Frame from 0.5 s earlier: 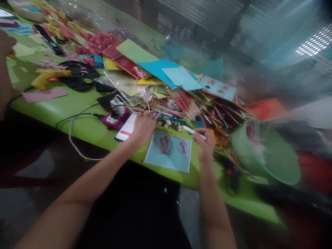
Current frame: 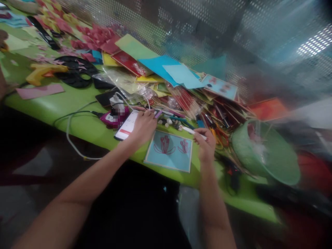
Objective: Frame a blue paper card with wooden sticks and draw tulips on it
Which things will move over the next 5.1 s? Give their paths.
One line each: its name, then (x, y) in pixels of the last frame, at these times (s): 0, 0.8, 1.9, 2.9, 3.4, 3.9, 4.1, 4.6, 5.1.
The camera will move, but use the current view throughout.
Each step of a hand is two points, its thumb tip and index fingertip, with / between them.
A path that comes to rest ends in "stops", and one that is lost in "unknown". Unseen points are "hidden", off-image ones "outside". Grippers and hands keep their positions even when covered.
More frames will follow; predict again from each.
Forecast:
white marker: (194, 133) (192, 135) (188, 138) (197, 126) hidden hidden hidden (196, 130) (196, 130)
teal pen: (179, 120) (179, 120) (179, 120) (179, 120) (179, 120) (179, 120) (182, 120) (188, 140) (183, 146)
left hand: (153, 124)/(157, 127) (172, 130)/(171, 130) (175, 131)/(173, 132) (168, 127)/(170, 129) (167, 124)/(168, 129) (168, 124)/(169, 126) (169, 125)/(172, 118) (178, 141)/(175, 140) (173, 149)/(166, 150)
right hand: (195, 133)/(195, 132) (193, 135)/(193, 133) (187, 138)/(188, 136) (201, 131)/(200, 123) (193, 126)/(190, 124) (194, 123)/(195, 122) (190, 125)/(190, 124) (187, 139)/(186, 138) (181, 143)/(179, 145)

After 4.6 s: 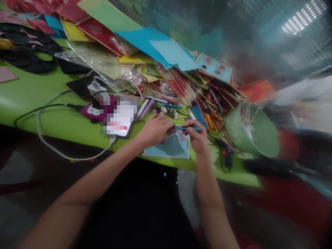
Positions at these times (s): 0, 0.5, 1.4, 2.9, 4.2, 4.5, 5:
teal pen: (186, 129) (181, 134) (176, 106) stops
purple marker: (147, 108) (147, 108) (151, 105) (155, 89) (183, 131) (177, 132) (176, 131)
left hand: (176, 130)/(172, 130) (171, 138)/(164, 140) (151, 110)/(151, 109) (161, 82)/(161, 87) (146, 148)/(153, 145) stops
right hand: (187, 127)/(184, 126) (180, 132)/(178, 134) (190, 113)/(187, 111) (189, 116)/(188, 118) (179, 128)/(177, 127) (172, 130)/(174, 130) (171, 131)/(173, 132)

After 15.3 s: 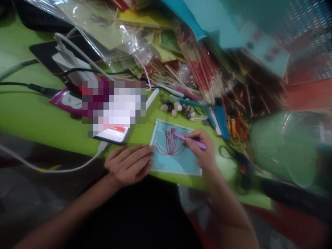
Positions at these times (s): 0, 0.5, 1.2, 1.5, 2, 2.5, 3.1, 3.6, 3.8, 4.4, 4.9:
purple marker: (190, 140) (197, 140) stops
right hand: (185, 139)/(185, 139) (193, 136)/(195, 139) (190, 137)/(191, 140) (190, 138)/(191, 140) (190, 138)/(191, 141) (190, 137)/(191, 140) (188, 138)/(189, 140) (189, 137)/(190, 140) (189, 138)/(190, 140) (192, 136)/(192, 140) (191, 136)/(192, 140)

